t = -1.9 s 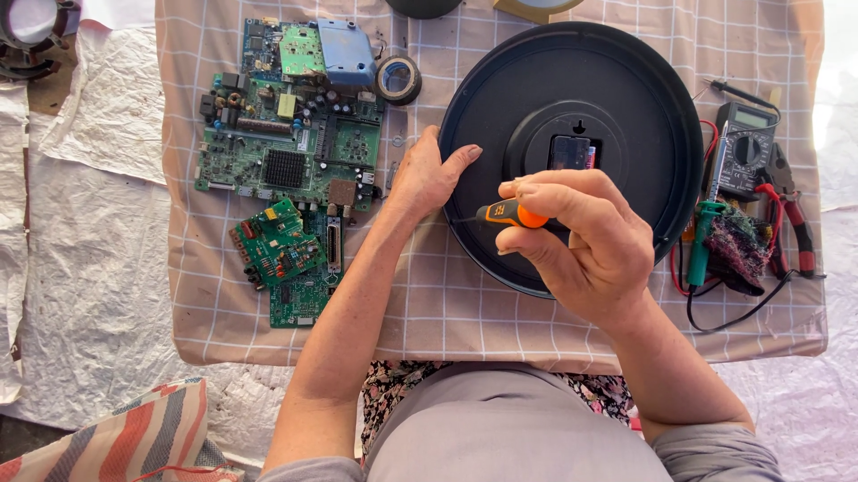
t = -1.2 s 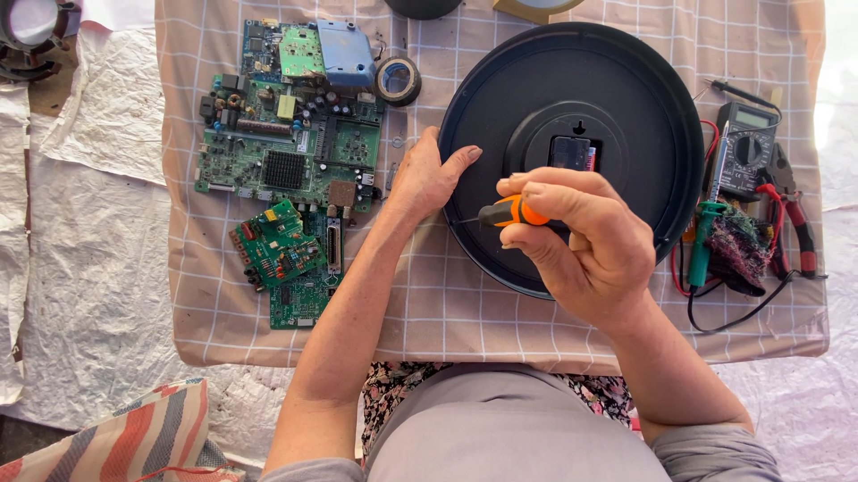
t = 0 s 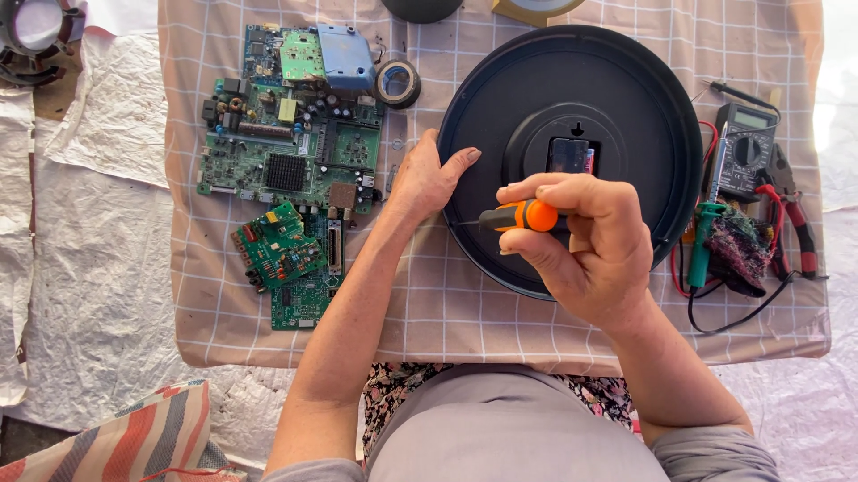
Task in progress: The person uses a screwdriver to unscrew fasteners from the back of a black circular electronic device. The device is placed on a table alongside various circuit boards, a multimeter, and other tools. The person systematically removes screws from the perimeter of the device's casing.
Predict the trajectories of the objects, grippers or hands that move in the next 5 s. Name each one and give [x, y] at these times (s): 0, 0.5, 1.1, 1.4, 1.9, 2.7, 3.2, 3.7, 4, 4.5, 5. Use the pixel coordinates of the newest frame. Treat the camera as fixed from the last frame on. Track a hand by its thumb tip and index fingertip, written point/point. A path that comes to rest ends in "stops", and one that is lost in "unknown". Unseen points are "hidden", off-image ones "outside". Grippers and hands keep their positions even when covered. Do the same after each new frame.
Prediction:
right hand: [511, 244]/[555, 203] [528, 225]/[520, 182] [515, 244]/[527, 205] [510, 246]/[543, 206] [524, 234]/[513, 197] [526, 231]/[528, 193] [538, 226]/[521, 185] [512, 244]/[541, 213] [531, 231]/[521, 191] [527, 231]/[522, 190] [507, 249]/[561, 197]

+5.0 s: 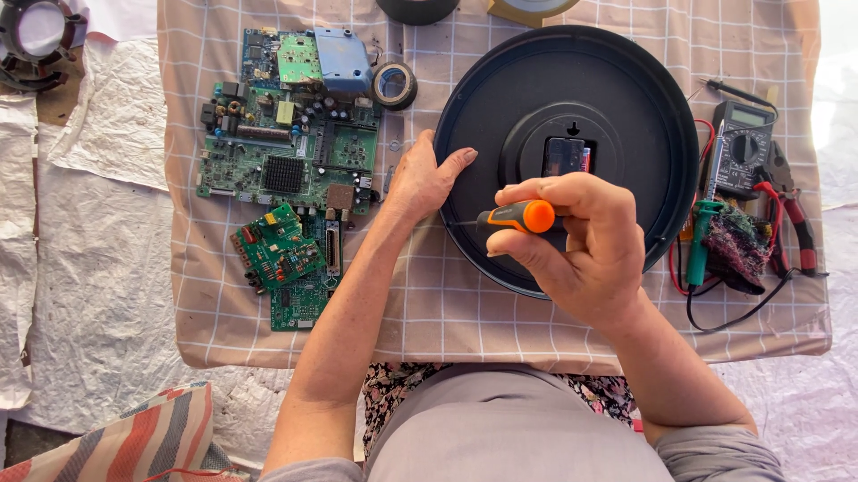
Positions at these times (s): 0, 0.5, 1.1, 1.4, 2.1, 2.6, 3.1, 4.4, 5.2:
orange and black screwdriver: [508, 217] [501, 205] [495, 211] [506, 222] [517, 237] [705, 282] [699, 284] [652, 284] [668, 258]
left hand: [470, 149]/[445, 147] [470, 151]/[444, 148] [470, 149]/[445, 146] [471, 149]/[445, 145] [473, 146]/[441, 139] [457, 133]/[445, 138] [458, 130]/[441, 140] [448, 123]/[430, 136] [463, 131]/[439, 137]
right hand: [501, 248]/[553, 196] [518, 222]/[519, 173] [530, 228]/[511, 175] [500, 256]/[543, 203] [501, 260]/[542, 215] [792, 277]/[788, 242] [693, 233]/[709, 227] [653, 235]/[649, 231] [660, 207]/[661, 217]

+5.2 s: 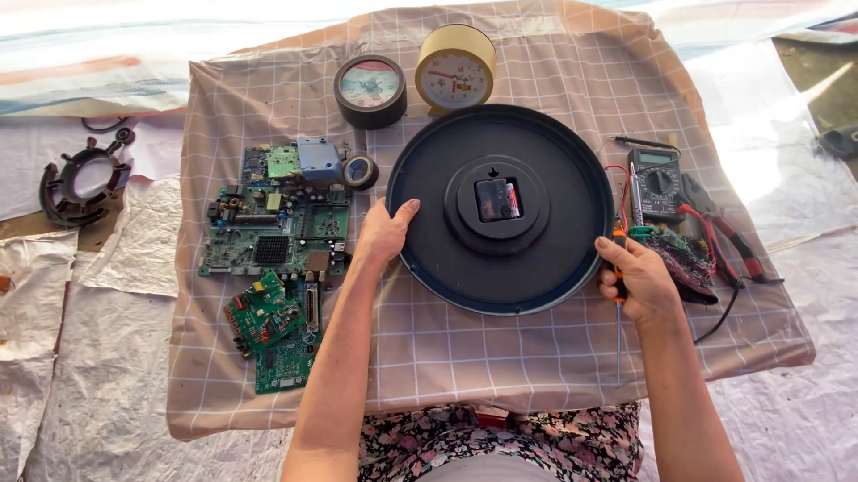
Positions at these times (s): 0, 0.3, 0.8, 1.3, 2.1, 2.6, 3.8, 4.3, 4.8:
orange and black screwdriver: [619, 284] [619, 284] [617, 288] [619, 290] [678, 272] [660, 273] [470, 223] [470, 233] [467, 234]
right hand: [599, 239]/[604, 248] [602, 241]/[606, 254] [605, 242]/[606, 256] [615, 243]/[612, 255] [704, 230]/[681, 241] [626, 280]/[625, 277] [458, 241]/[453, 218] [449, 249]/[450, 232] [447, 249]/[446, 233]

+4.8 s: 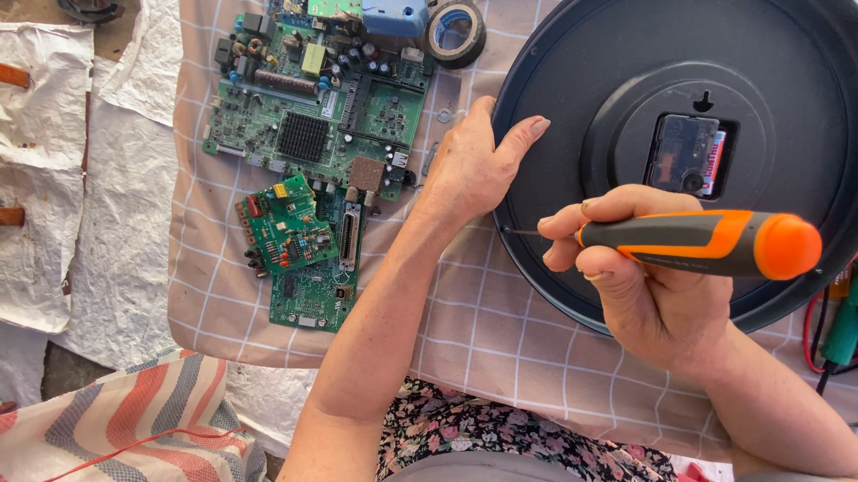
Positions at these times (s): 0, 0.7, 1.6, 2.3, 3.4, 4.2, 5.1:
orange and black screwdriver: [650, 238] [639, 251] [619, 238] [605, 287] [599, 277] [597, 275] [619, 285]
right hand: [603, 257]/[602, 215] [572, 265]/[582, 217] [557, 253]/[727, 181] [614, 338]/[696, 310] [663, 315]/[617, 258] [669, 302]/[598, 224] [625, 353]/[720, 308]

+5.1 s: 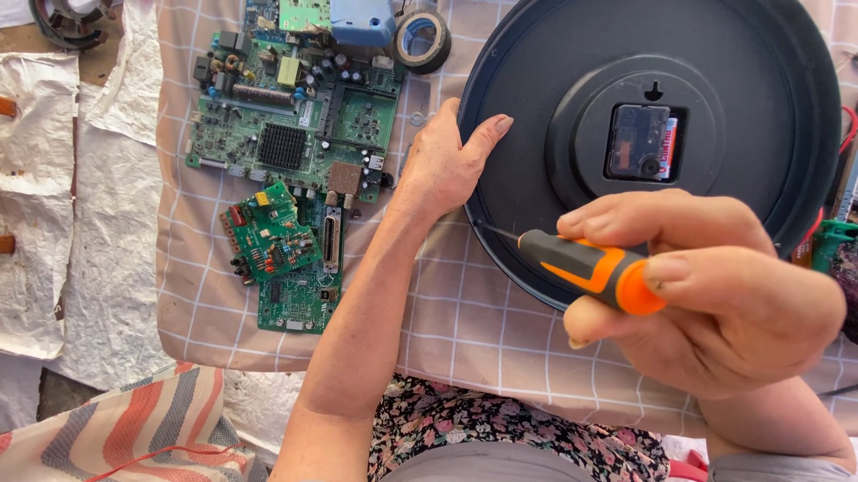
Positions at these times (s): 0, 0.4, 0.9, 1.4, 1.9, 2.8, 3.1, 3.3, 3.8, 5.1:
orange and black screwdriver: [567, 261] [555, 266] [546, 257] [557, 266] [562, 272] [551, 262] [562, 265] [542, 273] [559, 270] [550, 273]
right hand: [579, 325]/[651, 273] [600, 333]/[620, 283] [600, 304]/[589, 280] [618, 318]/[583, 280] [601, 326]/[621, 305] [617, 312]/[615, 297] [584, 312]/[636, 293] [612, 325]/[599, 308] [576, 328]/[624, 300] [585, 340]/[599, 303]

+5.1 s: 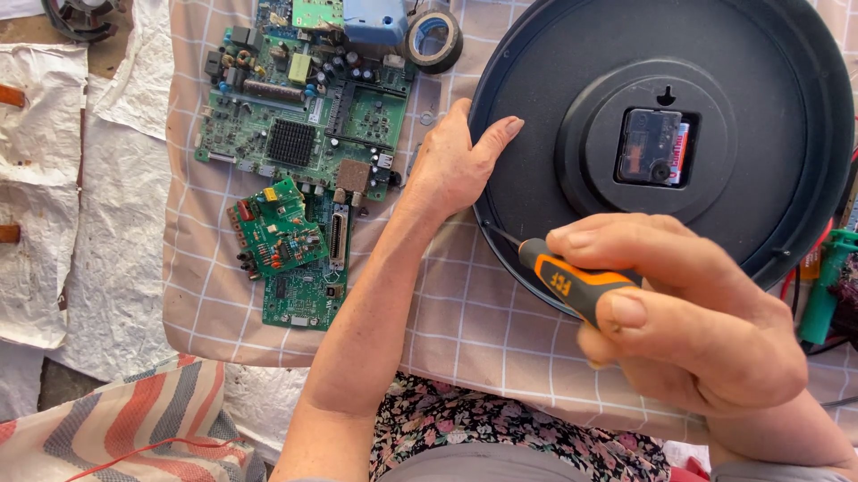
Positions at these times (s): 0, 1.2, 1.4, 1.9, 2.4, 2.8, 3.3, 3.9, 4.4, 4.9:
orange and black screwdriver: [560, 274] [570, 269] [558, 269] [576, 269] [576, 279] [559, 272] [556, 275] [572, 274] [579, 273] [572, 278]
right hand: [594, 343]/[610, 306] [576, 330]/[620, 288] [615, 315]/[607, 300] [587, 338]/[631, 305] [587, 347]/[653, 292] [617, 322]/[604, 307] [602, 328]/[599, 307] [599, 325]/[623, 294] [580, 323]/[704, 294] [590, 341]/[649, 285]

